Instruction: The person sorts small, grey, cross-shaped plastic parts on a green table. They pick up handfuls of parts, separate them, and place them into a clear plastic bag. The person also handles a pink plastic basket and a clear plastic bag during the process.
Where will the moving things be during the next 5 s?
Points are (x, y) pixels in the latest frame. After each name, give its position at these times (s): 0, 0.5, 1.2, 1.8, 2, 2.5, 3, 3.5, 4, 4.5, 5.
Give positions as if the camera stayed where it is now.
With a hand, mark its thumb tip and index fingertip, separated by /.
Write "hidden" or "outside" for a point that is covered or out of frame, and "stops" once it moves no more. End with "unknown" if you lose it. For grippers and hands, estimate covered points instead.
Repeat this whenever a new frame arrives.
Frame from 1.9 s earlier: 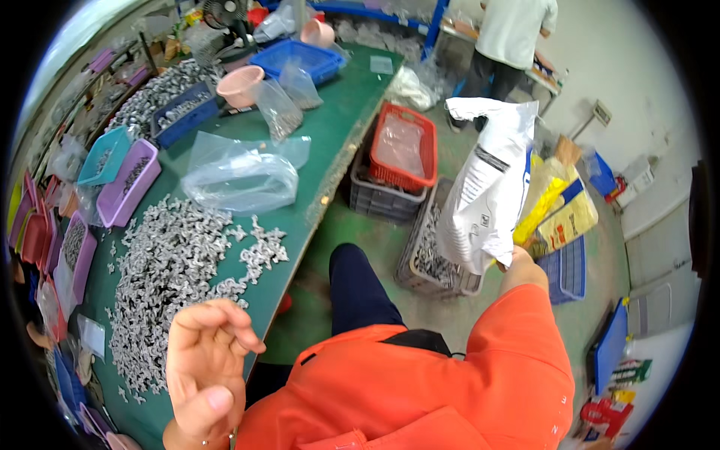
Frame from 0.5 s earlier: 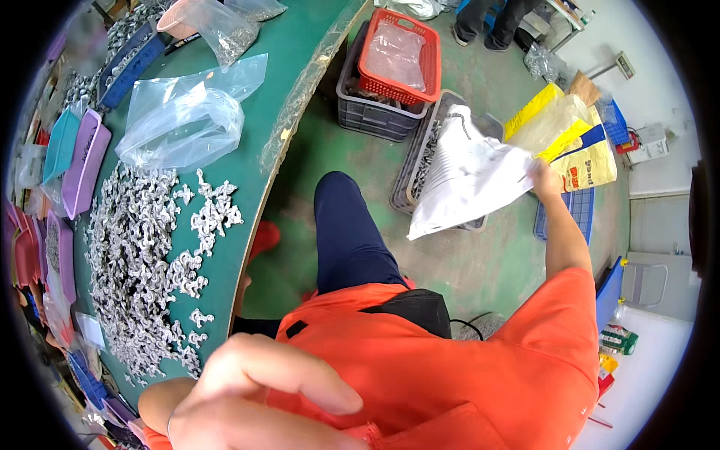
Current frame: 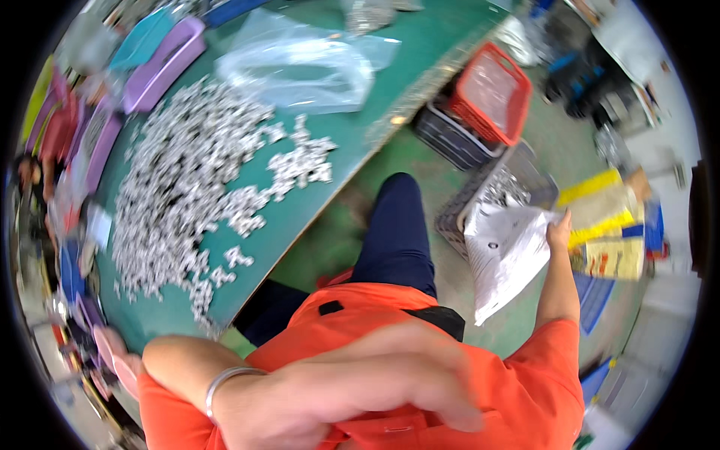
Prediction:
white woven sack: (505, 252) (515, 228) (356, 291) (356, 291) (356, 291) hidden hidden hidden hidden hidden hidden
grey cross-shaped part: hidden hidden hidden hidden (140, 175) (175, 270) (164, 280) (172, 282) (185, 282) (193, 283) (201, 284)
grey cross-shaped part: hidden hidden hidden hidden hidden hidden hidden (161, 194) (203, 258) (222, 252) (216, 264)
left hand: outside/(457, 419) outside unknown
right hand: (552, 225)/(573, 214) (539, 179)/(553, 173) (257, 172)/(246, 167) (148, 180)/(142, 173) (142, 184)/(139, 173) (163, 215)/(154, 208) (167, 191)/(157, 182) (164, 190)/(162, 184) (200, 238)/(195, 233) (225, 257)/(208, 237) (222, 261)/(208, 248)

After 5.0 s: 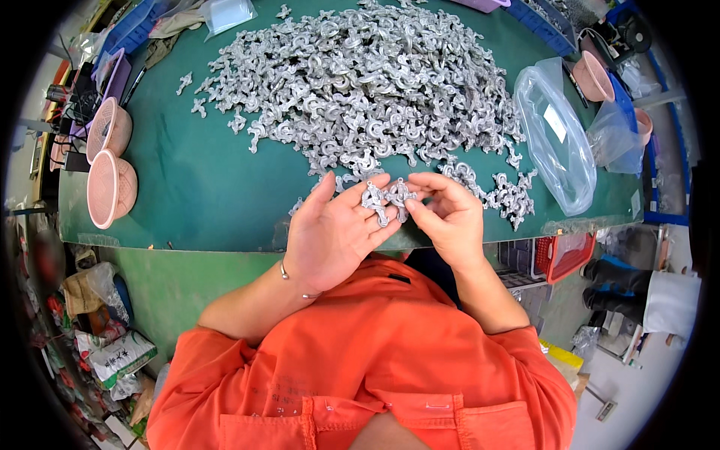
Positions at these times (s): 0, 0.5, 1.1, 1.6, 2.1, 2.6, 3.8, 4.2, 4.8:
grey cross-shaped part: (375, 201) (377, 201) (378, 202) (380, 200) (376, 200) (376, 201) (377, 191) (315, 101) (306, 110)
left hand: (328, 170)/(385, 177) (329, 168)/(393, 174) (333, 170)/(392, 175) (356, 185)/(390, 176) (348, 178)/(390, 177) (346, 176)/(390, 177) (372, 174)/(377, 168) (306, 93)/(308, 85) (296, 105)/(300, 96)
right hand: (411, 202)/(410, 177) (434, 197)/(425, 185) (424, 203)/(423, 186) (431, 197)/(425, 187) (432, 195)/(425, 186) (426, 197)/(424, 186) unknown

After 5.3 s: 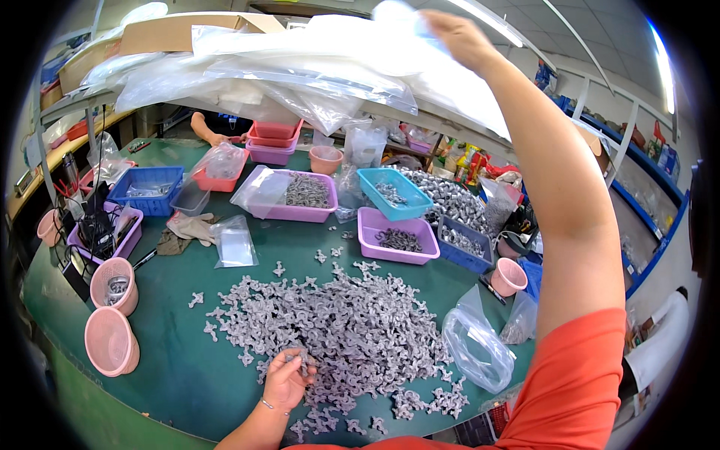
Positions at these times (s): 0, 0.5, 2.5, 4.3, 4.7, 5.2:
large clear plastic bag: (403, 28) (426, 40) hidden (533, 281) (384, 400) (315, 429)
grey cross-shaped part: (302, 361) (300, 363) (308, 370) (342, 405) (291, 396) (207, 368)
left hand: (296, 359)/(298, 351) (292, 362)/(295, 355) (298, 369)/(302, 359) (336, 383)/(361, 386) (322, 395)/(346, 401) (239, 410)/(260, 409)
right hand: (427, 22)/(421, 17) (463, 65)/(470, 72) (467, 87)/(458, 81) (535, 285)/(537, 272) outside (369, 396)/(387, 334)

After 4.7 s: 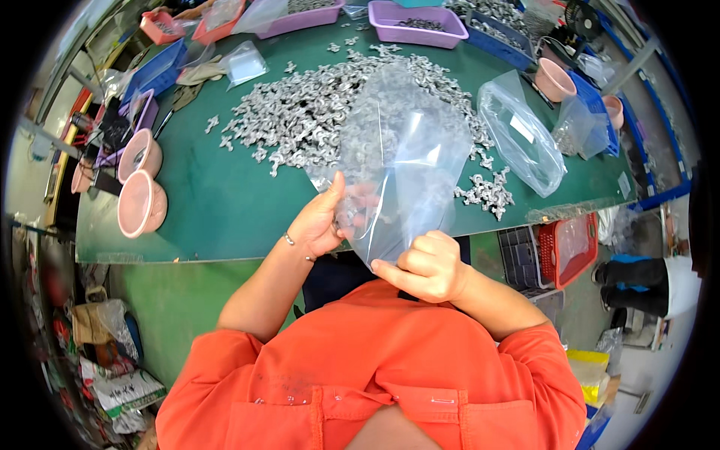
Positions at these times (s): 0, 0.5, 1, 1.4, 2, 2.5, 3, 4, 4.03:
large clear plastic bag: (399, 169) (286, 181) (263, 145) (224, 119) (237, 166) (222, 98) (315, 99) (208, 88) (191, 101)
grey cross-shaped part: (282, 164) (189, 151) (114, 145) (204, 208) (184, 210) (258, 205) (281, 228) hidden hidden
left hand: (330, 172)/(365, 184) (186, 156)/(223, 163) (104, 114)/(113, 122) (222, 195)/(223, 185) (178, 191)/(183, 191) (243, 175)/(270, 176) (259, 207)/(292, 193) (158, 93)/(159, 86) (171, 86)/(173, 79)
right hand: (398, 270)/(382, 263) (361, 139)/(371, 56) outside (236, 156)/(255, 154) (272, 186)/(293, 185) outside outside (249, 41)/outside (240, 33)/outside

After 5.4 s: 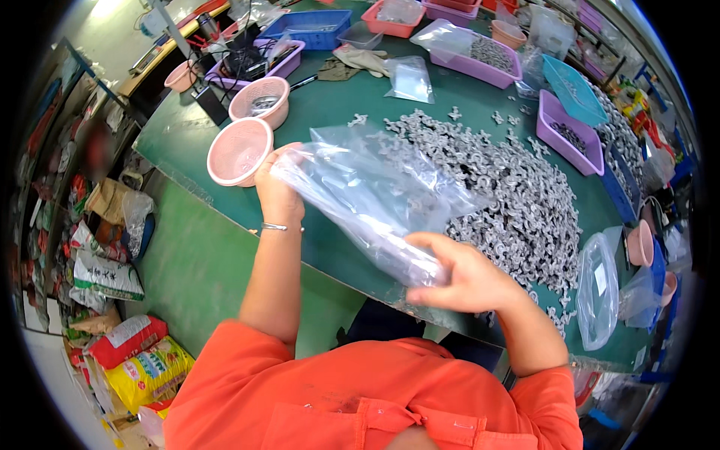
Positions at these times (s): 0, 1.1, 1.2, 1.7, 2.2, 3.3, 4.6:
large clear plastic bag: (371, 202) (388, 150) (376, 149) (357, 147) (379, 162) stops
grey cross-shaped part: hidden hidden hidden hidden hidden (461, 313) (488, 289)
left hand: (299, 152)/(301, 150) (343, 183)/(350, 191) (324, 172)/(324, 185) (300, 92)/(297, 85) (361, 116)/(346, 105) (460, 269)/(489, 294) (451, 262)/(496, 280)
right hand: (413, 278)/(408, 262) (407, 190)/(400, 180) (405, 188)/(405, 187) (398, 226)/(398, 215) (444, 191)/(439, 177) (497, 320)/(496, 310) (485, 319)/(486, 307)

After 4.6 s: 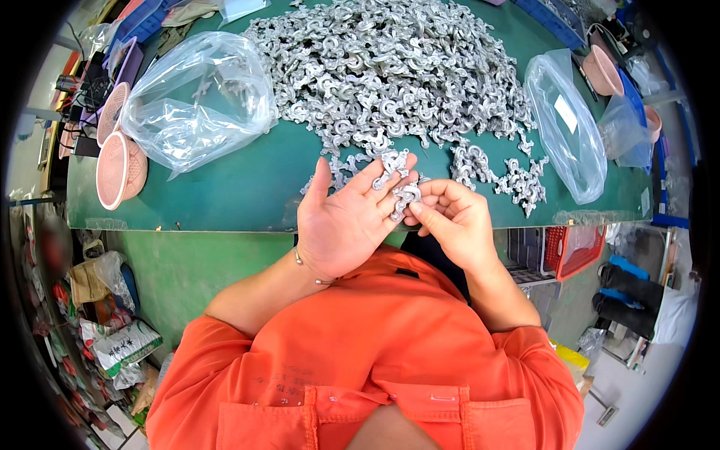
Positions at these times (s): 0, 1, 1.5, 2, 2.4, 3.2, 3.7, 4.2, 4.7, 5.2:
grey cross-shaped part: (391, 168) (380, 170) (374, 174) (381, 182) (382, 181) (378, 176) stops
grey cross-shaped part: (406, 198) (385, 191) (379, 194) (381, 206) (393, 205) (423, 156) (368, 194) (377, 190) (370, 202) (368, 201)
left hand: (321, 156)/(399, 152) (356, 176)/(380, 152) (358, 180)/(375, 153) (362, 183)/(375, 149) (369, 187)/(378, 151) (345, 173)/(371, 149) (334, 164)/(373, 145) (333, 163)/(376, 149) (324, 161)/(371, 146) (323, 159)/(371, 145)
right hand: (414, 206)/(411, 190) (404, 206)/(401, 191) (392, 210)/(395, 189) (401, 215)/(399, 205) (417, 201)/(413, 193) (442, 180)/(446, 168) (396, 214)/(398, 203) (394, 202)/(396, 189) (394, 215)/(396, 207) (378, 229)/(385, 221)

